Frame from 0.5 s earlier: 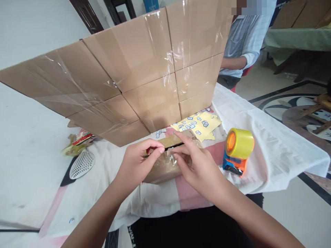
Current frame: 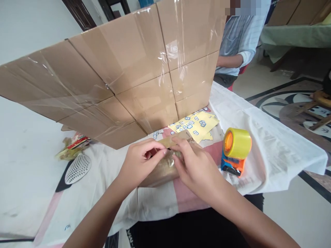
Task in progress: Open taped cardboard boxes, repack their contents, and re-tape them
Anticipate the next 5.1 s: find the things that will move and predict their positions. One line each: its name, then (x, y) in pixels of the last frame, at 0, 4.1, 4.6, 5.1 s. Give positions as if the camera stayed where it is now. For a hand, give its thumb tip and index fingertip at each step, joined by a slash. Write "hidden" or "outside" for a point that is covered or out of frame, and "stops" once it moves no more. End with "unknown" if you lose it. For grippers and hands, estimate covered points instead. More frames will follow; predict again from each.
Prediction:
small taped cardboard box: (164, 164) (157, 166) (155, 166) (159, 164)
small blue and white label sticker: hidden (216, 161) (204, 161) (207, 121)
left hand: (164, 150)/(165, 155) (143, 182)/(137, 164) (139, 181)/(132, 159) (143, 181)/(133, 159)
right hand: (177, 156)/(169, 140) (212, 148)/(207, 151) (203, 154)/(204, 151) (214, 127)/(212, 123)

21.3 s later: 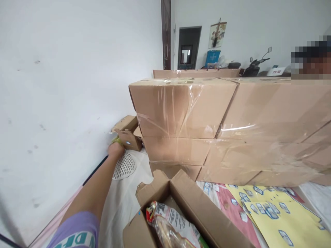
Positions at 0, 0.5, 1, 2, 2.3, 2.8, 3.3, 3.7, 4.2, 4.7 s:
red-trimmed clear snack packet: (175, 227) (175, 227) (168, 211) (202, 212) (199, 212) (196, 221) hidden hidden hidden hidden
left hand: (126, 142)/(123, 141) (113, 143)/(110, 144) outside/(94, 238) outside outside outside/(197, 236) (199, 237)/(182, 201) outside outside outside

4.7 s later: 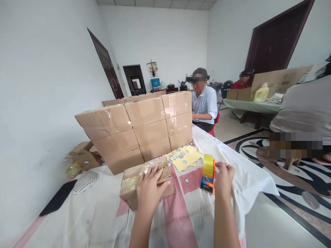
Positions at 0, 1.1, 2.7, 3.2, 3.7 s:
orange and blue tape dispenser with yellow roll: (208, 173) (193, 179) (195, 188) (206, 192) (220, 197)
left hand: (166, 180)/(163, 169) (164, 173)/(164, 167) (201, 231)/(197, 225) outside (106, 247)/(110, 241)
right hand: (220, 162)/(224, 164) (189, 173)/(187, 172) (202, 173)/(197, 180) unknown

